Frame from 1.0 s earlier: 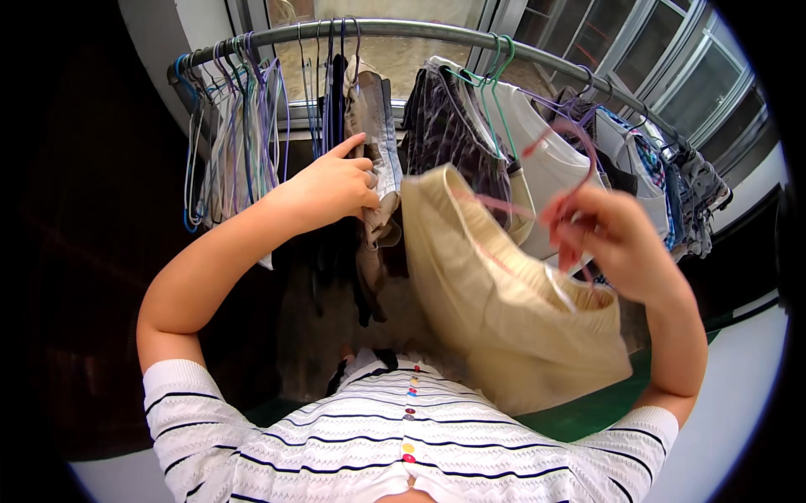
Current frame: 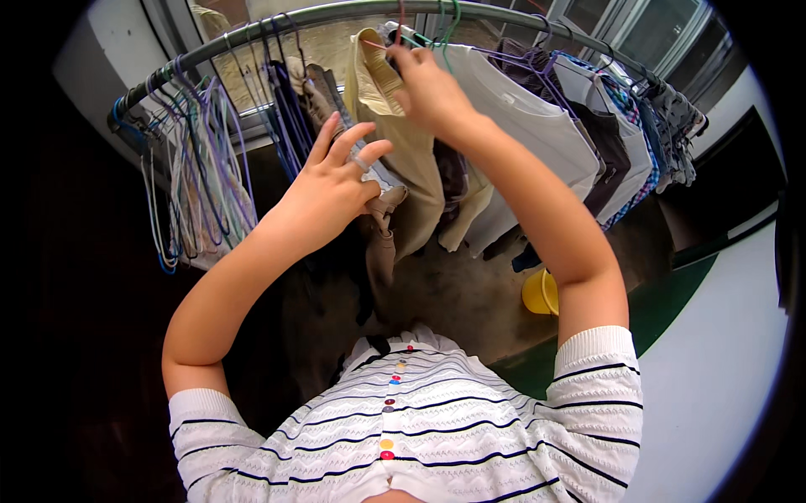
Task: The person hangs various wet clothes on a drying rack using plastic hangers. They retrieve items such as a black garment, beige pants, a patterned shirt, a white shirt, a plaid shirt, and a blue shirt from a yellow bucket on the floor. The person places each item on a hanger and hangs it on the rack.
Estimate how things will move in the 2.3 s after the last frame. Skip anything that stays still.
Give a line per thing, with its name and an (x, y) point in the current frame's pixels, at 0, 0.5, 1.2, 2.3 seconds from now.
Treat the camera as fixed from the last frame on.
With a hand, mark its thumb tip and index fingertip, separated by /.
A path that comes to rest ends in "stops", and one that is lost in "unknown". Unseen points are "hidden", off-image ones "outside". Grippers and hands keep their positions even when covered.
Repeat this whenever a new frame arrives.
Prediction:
beige shorts on a pink hanger: (397, 132) (430, 128) hidden hidden
left hand: (360, 206)/(371, 192) (524, 308)/(552, 275) (553, 308)/(549, 289) (573, 273)/(567, 260)
right hand: (400, 86)/(402, 52) (541, 266)/(561, 263) (550, 333)/(556, 349) (576, 304)/(571, 317)

